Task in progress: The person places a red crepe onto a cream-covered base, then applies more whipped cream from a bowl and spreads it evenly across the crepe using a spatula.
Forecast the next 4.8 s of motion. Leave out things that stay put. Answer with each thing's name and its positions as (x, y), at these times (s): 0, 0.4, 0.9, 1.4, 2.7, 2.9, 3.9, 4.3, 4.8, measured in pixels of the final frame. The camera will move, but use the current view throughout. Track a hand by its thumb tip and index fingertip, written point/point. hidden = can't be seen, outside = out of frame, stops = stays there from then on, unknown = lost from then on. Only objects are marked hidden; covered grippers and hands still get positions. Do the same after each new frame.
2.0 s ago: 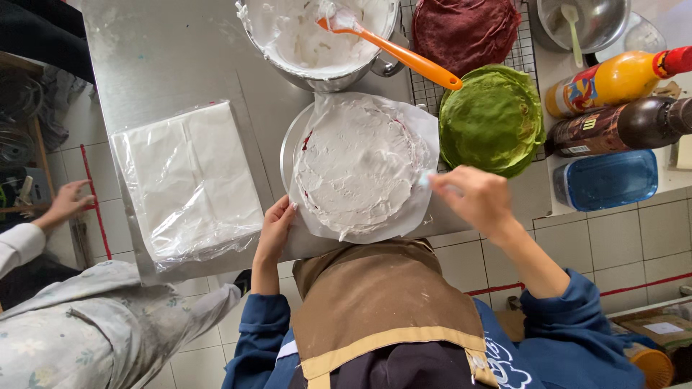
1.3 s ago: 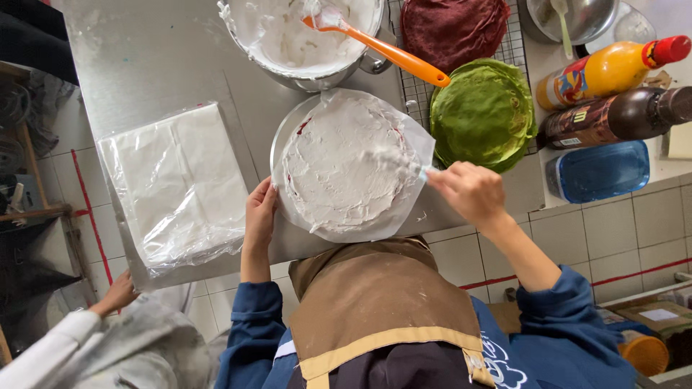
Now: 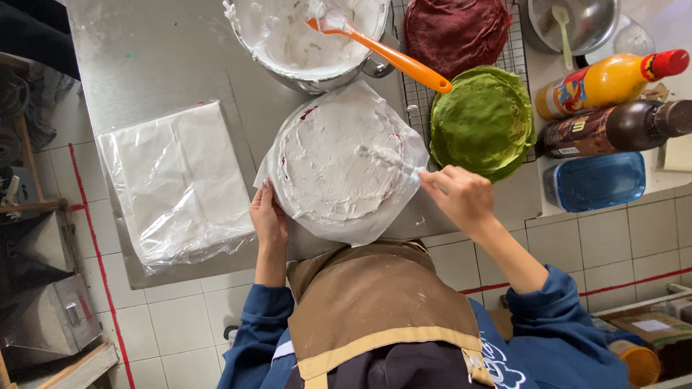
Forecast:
icing spatula with light blue handle: (413, 171) (409, 184) (407, 185) (402, 199) (387, 210) (408, 164) (365, 199) (369, 152) (362, 159)
left hand: (265, 184)/(274, 176) (272, 180)/(282, 170) (285, 216)/(294, 197) (311, 219)/(308, 210) (309, 222)/(308, 210) (313, 224)/(312, 214) (317, 225)/(314, 215) (316, 224)/(313, 213) (309, 221)/(301, 205)
right hand: (421, 186)/(421, 181) (418, 189)/(420, 185) (415, 194)/(417, 187) (415, 202)/(415, 194) (399, 206)/(400, 202) (419, 175)/(422, 172) (374, 209)/(369, 199) (377, 172)/(375, 164) (374, 155)/(384, 155)

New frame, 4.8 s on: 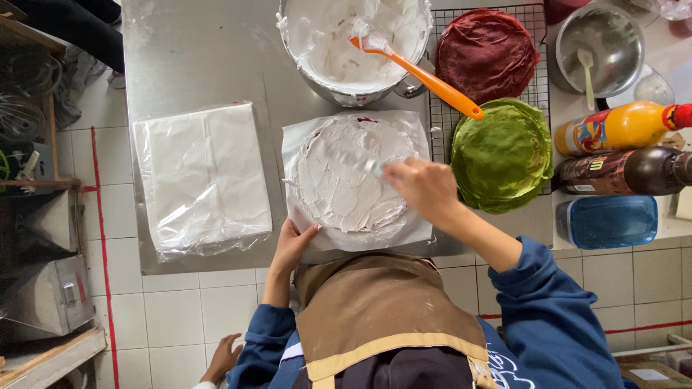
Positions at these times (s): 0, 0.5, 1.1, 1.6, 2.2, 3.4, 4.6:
icing spatula with light blue handle: (376, 169) (391, 158) (393, 155) (339, 179) (377, 179) (352, 202) (673, 324)
cream-covered crepe cake on paper-lined turntable: (357, 176) (356, 177) (354, 175) (356, 175) (355, 174) (347, 177) (324, 177)
left hand: (316, 226)/(309, 210) (317, 226)/(309, 210) (320, 226)/(313, 210) (320, 227)/(315, 213) (320, 227)/(315, 214) (318, 231)/(314, 216) (249, 204)/(271, 190)
right hand: (388, 166)/(398, 167) (397, 168)/(401, 162) (400, 164)/(405, 161) (352, 185)/(353, 176) (388, 188)/(392, 184) (364, 204)/(367, 196) outside/(687, 322)

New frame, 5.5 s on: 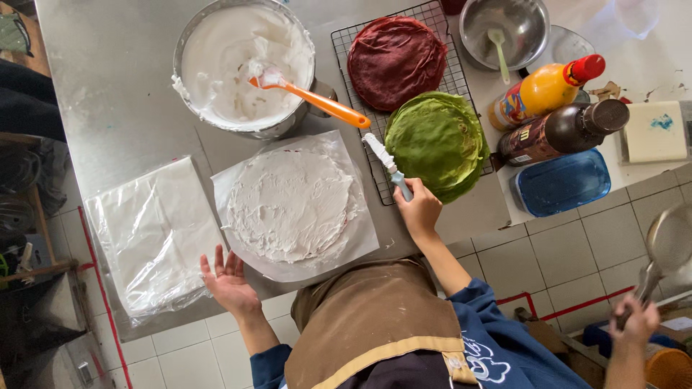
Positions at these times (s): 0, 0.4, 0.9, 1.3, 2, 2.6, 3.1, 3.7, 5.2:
icing spatula with light blue handle: (391, 170) (395, 152) (408, 230) stops
red crepe: (396, 63) (396, 63) (400, 46) (397, 43) (400, 38) (412, 57) (429, 164) (334, 240) (292, 247)
left hand: (204, 273)/(204, 252) (192, 280)/(189, 266) (211, 273)/(191, 269) (226, 279)/(204, 277) (229, 259)/(207, 257) (226, 261)/(204, 256) (328, 206)/(321, 179) (354, 244)/(314, 215) (305, 247)/(275, 218)
right hand: (397, 186)/(405, 182) (398, 168)/(409, 157) (421, 26)/(423, 14) (406, 6)/(412, 7) (408, 24)/(409, 21) (416, 51)/(413, 50) (427, 146)/(416, 141) (321, 228)/(316, 228) (276, 229)/(282, 218)

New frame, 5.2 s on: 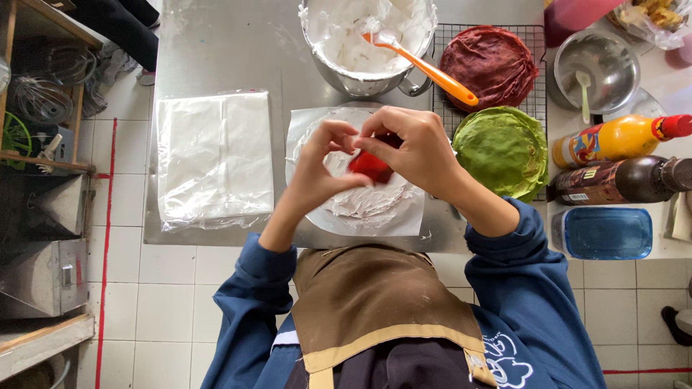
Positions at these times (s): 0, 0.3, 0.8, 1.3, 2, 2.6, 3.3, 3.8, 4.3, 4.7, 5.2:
red crepe: (373, 161) (384, 152) (376, 150) (358, 148) (361, 176) (358, 146) (359, 139) (362, 139) (363, 144) stops
cream-covered crepe cake on paper-lined turntable: (355, 170) (355, 170) (355, 170) (355, 170) (355, 170) (355, 170) (364, 147) stops
left hand: (370, 176)/(353, 137) (382, 166)/(367, 127) (354, 161)/(361, 135) (311, 137)/(315, 131) (308, 153)/(314, 152) (321, 103)/(321, 104) (319, 93)/(316, 89) (329, 155)/(330, 125) (316, 152)/(314, 130) (317, 155)/(316, 138) (345, 177)/(334, 133)
right hand: (358, 143)/(368, 134) (367, 135)/(375, 133) (388, 135)/(385, 123) (420, 120)/(406, 103) (417, 145)/(409, 144) (396, 100)/(396, 98) (415, 97)/(416, 96) (409, 161)/(407, 152) (408, 143)/(406, 129) (363, 177)/(355, 152) (361, 166)/(372, 125)

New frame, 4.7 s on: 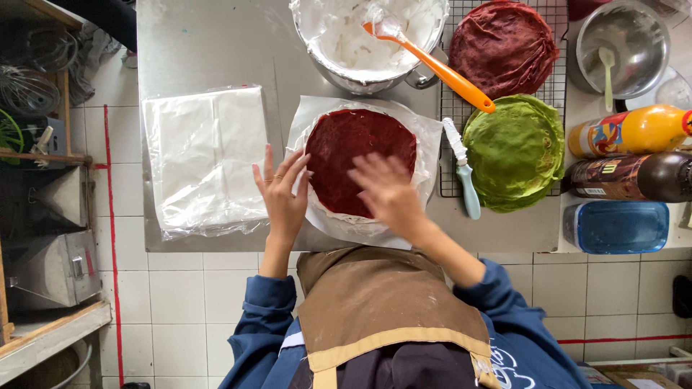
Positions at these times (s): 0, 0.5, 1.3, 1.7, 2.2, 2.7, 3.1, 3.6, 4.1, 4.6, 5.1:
orange-handled spatula: (429, 63) (429, 63) (425, 60) (425, 62) (427, 63) (433, 67) (433, 67) (433, 67) (432, 60) (416, 51) (407, 44)
left hand: (312, 173)/(310, 156) (342, 197)/(329, 152) (254, 203)/(237, 171) (307, 185)/(304, 173) (296, 178)/(293, 177) (294, 179)/(296, 177) (275, 191)/(283, 173) (287, 209)/(297, 204) (242, 158)/(235, 147) (313, 91)/(289, 23) (314, 89)/(285, 23)
right hand: (361, 195)/(352, 170) (359, 184)/(370, 142) (450, 83)/(449, 60) (452, 82)/(449, 64) (447, 81)/(449, 62) (451, 152)/(463, 142) (446, 153)/(444, 154) (445, 122)/(443, 125) (487, 96)/(488, 80) (450, 75)/(439, 51) (430, 63)/(428, 48)

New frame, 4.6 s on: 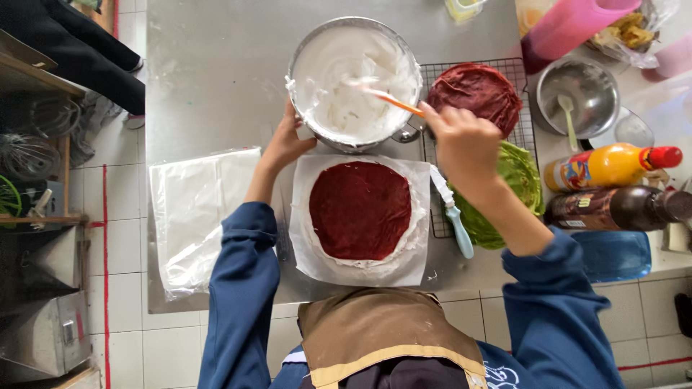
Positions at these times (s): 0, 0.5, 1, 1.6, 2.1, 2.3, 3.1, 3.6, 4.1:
icing spatula with light blue handle: (451, 210) (451, 210) (451, 210) (451, 210) (451, 210) (451, 210) (454, 207) (476, 203) (415, 119)
orange-handled spatula: (409, 107) (401, 102) (371, 122) (395, 209) (463, 160) (420, 116) (410, 117) stops
left hand: (315, 140)/(292, 84) (315, 138)/(288, 84) (314, 137)/(286, 83) (293, 209)/(308, 206) (277, 220)/(306, 215) (283, 231)/(314, 226) (286, 232)/(317, 227) stops
right hand: (439, 124)/(427, 104) (421, 115)/(418, 102) (403, 131)/(394, 124) (430, 224)/(419, 210) (487, 179)/(483, 164) (449, 136)/(441, 113) (452, 230)/(465, 219) (492, 231)/(494, 217) (438, 118)/(448, 119)

